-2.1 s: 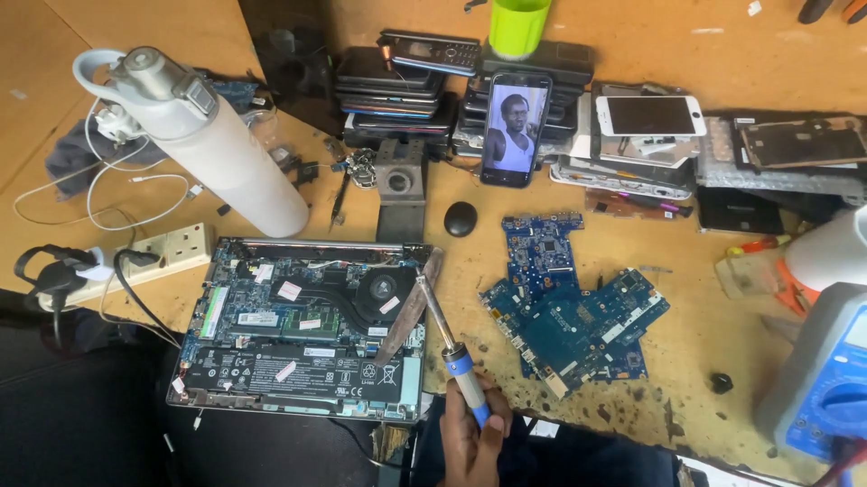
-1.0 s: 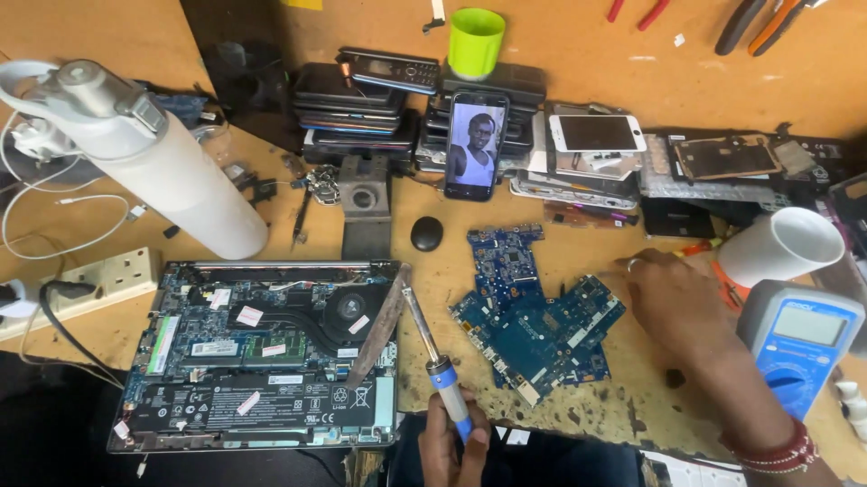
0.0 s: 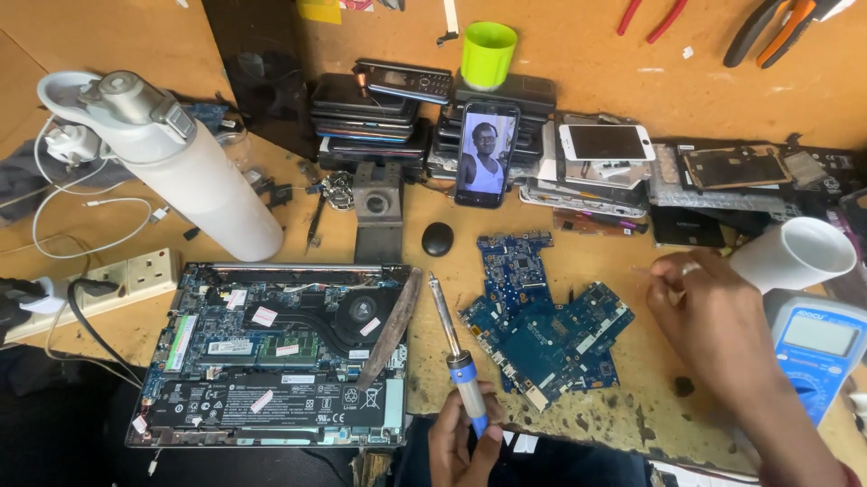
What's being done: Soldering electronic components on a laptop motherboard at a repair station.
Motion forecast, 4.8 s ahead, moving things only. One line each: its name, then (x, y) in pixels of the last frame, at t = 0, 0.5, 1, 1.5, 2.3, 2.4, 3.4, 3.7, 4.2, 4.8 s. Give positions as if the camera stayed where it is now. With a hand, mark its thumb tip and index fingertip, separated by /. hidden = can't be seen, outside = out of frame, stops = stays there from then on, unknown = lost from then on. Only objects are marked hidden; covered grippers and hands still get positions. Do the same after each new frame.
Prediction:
blue and grey soldering iron: (462, 369) (524, 396) (509, 383) (491, 369) (532, 379) (545, 376) (587, 350) (588, 346) (628, 339) (639, 386)
short piece of solder wire: (642, 273) (546, 391) (545, 394) (537, 397) hidden hidden (539, 409) (539, 410) (533, 379) (557, 356)
left hand: (499, 416)/(494, 384) (544, 454)/(553, 417) (531, 440)/(543, 401) (519, 426)/(527, 388) (523, 432)/(559, 407) (527, 432)/(552, 406) (539, 411)/(525, 398) (539, 411)/(521, 404) (521, 381)/(521, 369) (548, 362)/(547, 355)
right hand: (657, 283)/(655, 285) (550, 411)/(548, 402) (552, 409)/(550, 404) (531, 432)/(543, 422) (529, 465)/(519, 431) (542, 460)/(538, 419) (538, 424)/(561, 395) (537, 418)/(555, 396) (587, 400)/(599, 394) (667, 434)/(681, 442)

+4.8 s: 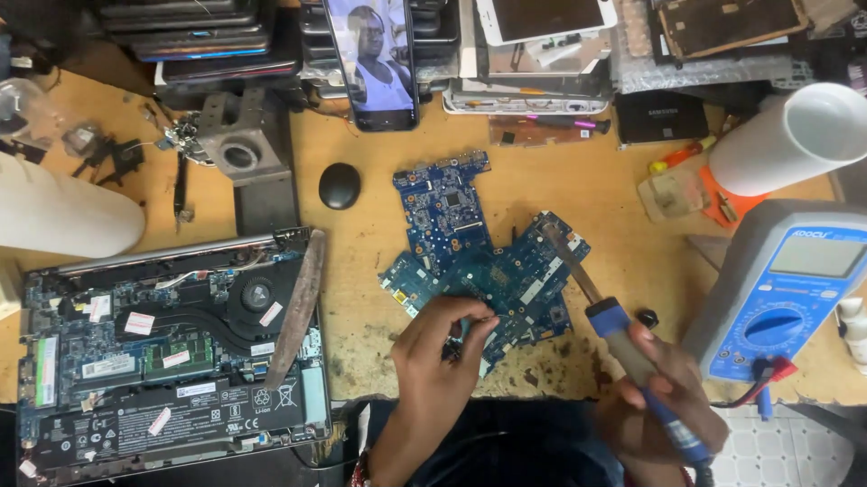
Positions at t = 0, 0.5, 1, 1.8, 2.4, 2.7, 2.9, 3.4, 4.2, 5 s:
blue and grey soldering iron: (608, 319) (625, 315) (624, 352) (613, 369) stops
right hand: (638, 369)/(653, 379) (626, 351)/(654, 376) (656, 385)/(672, 382) (649, 392)/(663, 392) (645, 394)/(658, 395) (649, 393)/(663, 393) (647, 395)/(661, 393) (645, 395)/(657, 393) (646, 400)/(662, 398) (645, 401)/(662, 399)

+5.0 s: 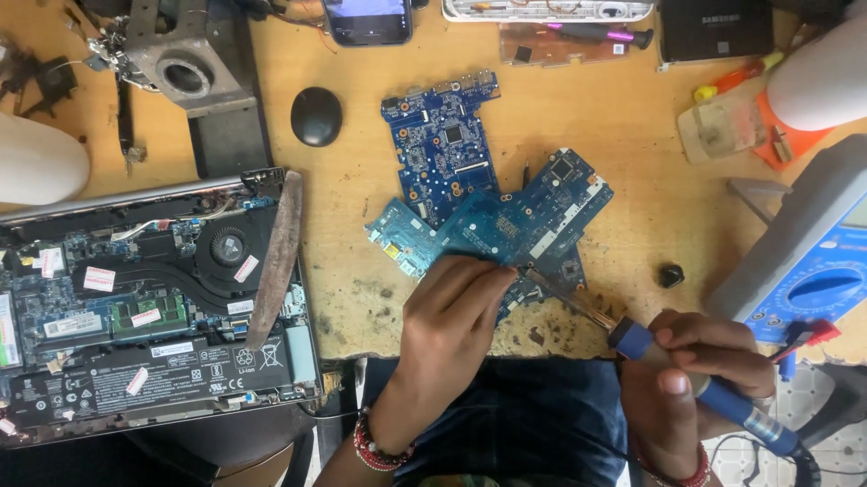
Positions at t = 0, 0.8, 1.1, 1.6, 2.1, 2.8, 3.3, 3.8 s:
blue and grey soldering iron: (631, 338) (630, 338) (629, 337) (632, 332) (633, 330) (628, 334) (617, 345) (643, 325)
right hand: (673, 375)/(690, 372) (667, 374)/(688, 371) (669, 375)/(688, 369) (676, 364)/(691, 357) (676, 361)/(695, 356) (671, 364)/(689, 360) (655, 382)/(677, 378) (693, 365)/(721, 355)

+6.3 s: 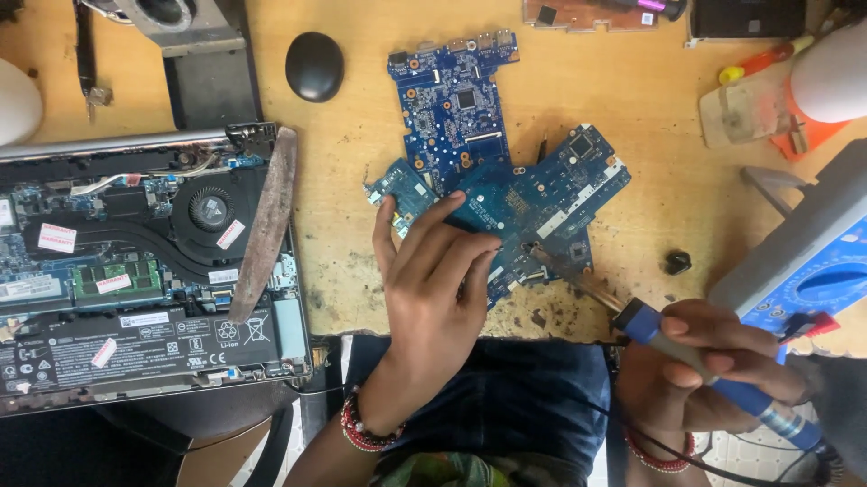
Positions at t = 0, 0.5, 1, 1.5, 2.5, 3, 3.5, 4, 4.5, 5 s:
blue and grey soldering iron: (639, 322) (654, 319) (648, 318) (642, 318) (641, 322) (640, 322) (638, 319) (654, 318) (675, 303) (693, 285)
short piece of solder wire: (507, 242) (515, 245) (525, 247) (527, 246) (526, 248) (525, 247) (524, 246) (513, 241) hidden hidden
left hand: (489, 243)/(497, 254) (499, 248)/(504, 254) (509, 247)/(516, 255) (514, 248)/(520, 252) (513, 249)/(517, 255) (511, 249)/(517, 257) (513, 250)/(517, 254) (498, 248)/(505, 243) (345, 202)/(353, 162) (449, 226)/(371, 160)
right hand: (692, 350)/(725, 354) (699, 367)/(738, 369) (689, 367)/(728, 365) (683, 367)/(721, 364) (687, 367)/(720, 369) (687, 368)/(717, 367) (685, 364)/(715, 366) (693, 356)/(740, 364) (722, 351)/(749, 360) (690, 345)/(743, 351)

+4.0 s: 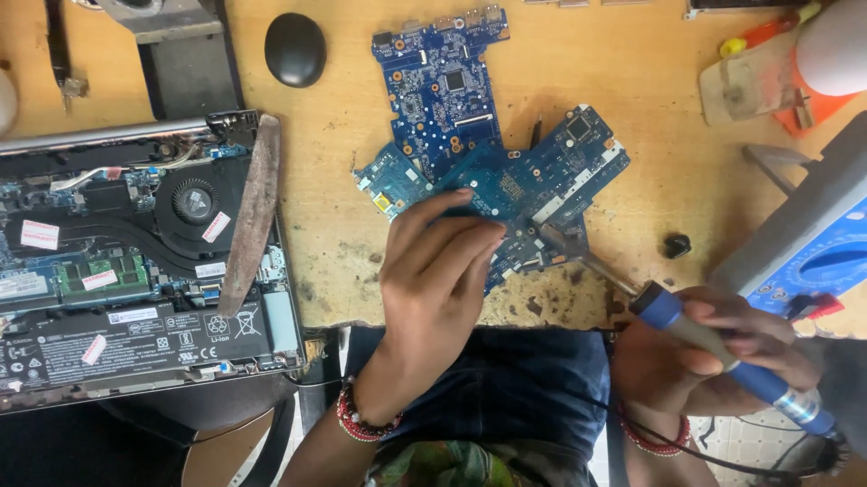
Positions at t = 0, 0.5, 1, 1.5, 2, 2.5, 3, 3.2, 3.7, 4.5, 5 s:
blue and grey soldering iron: (656, 306) (677, 291) (696, 272) (701, 277) (758, 271) (645, 285) (597, 294) (587, 308) (577, 307) (586, 298) (580, 298)
teal laptop motherboard: (497, 193) (497, 193) (500, 200) (497, 222) (490, 172) (450, 173) (435, 170) stops
short piece of solder wire: (509, 230) hidden hidden hidden (320, 196) stops
left hand: (494, 238)/(501, 232) (334, 193)/(341, 151) (442, 216)/(358, 149) (423, 234)/(337, 148) (379, 255)/(357, 202) (386, 272)/(378, 174) (365, 239)/(355, 187) (367, 242)/(351, 190) (361, 243)/(353, 191) (366, 246)/(356, 198) (365, 248)/(355, 200)
right hand: (696, 345)/(745, 352) (727, 340)/(754, 348) (693, 334)/(749, 340) (694, 325)/(733, 311) (724, 303)/(774, 303) (637, 282)/(664, 308) (599, 317)/(634, 322) (592, 324)/(621, 333) (583, 332)/(617, 336) (603, 315)/(635, 324) (593, 319)/(624, 332)

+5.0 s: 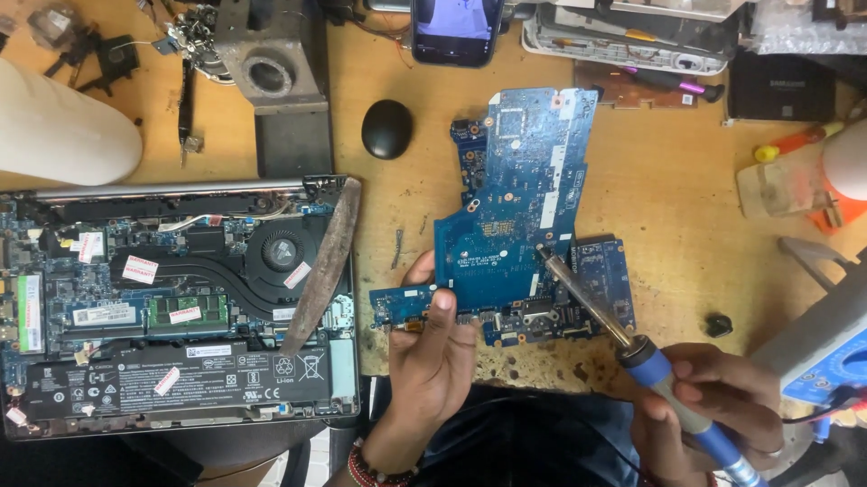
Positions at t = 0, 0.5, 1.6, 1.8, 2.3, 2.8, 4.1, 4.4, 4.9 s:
right hand: (658, 384)/(690, 399) (669, 377)/(697, 385) (673, 383)/(699, 389) (672, 377)/(679, 400) (681, 383)/(708, 397) (665, 385)/(693, 400) (640, 389)/(664, 409) (642, 394)/(666, 409) (653, 397)/(679, 410)

